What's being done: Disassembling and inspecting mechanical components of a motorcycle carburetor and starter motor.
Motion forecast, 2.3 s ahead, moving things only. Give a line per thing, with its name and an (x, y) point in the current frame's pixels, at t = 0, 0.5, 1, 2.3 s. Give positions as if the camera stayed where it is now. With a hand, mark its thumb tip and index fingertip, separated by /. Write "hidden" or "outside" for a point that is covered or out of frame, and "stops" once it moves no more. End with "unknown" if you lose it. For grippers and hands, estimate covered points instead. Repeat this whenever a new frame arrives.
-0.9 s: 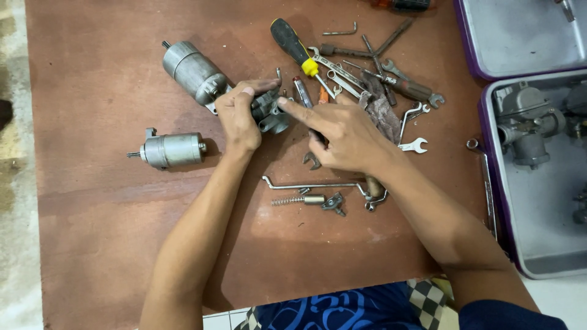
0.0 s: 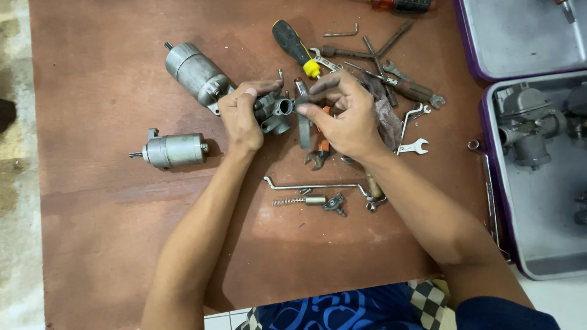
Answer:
gray sandpaper strip: (304, 124) (290, 117) (300, 103) (288, 119)
left hand: (253, 89)/(279, 86) (251, 85)/(277, 80) (264, 87)/(279, 67) (261, 93)/(279, 81)
right hand: (300, 107)/(313, 89) (285, 122)/(290, 93) (293, 115)/(293, 81) (281, 137)/(287, 89)

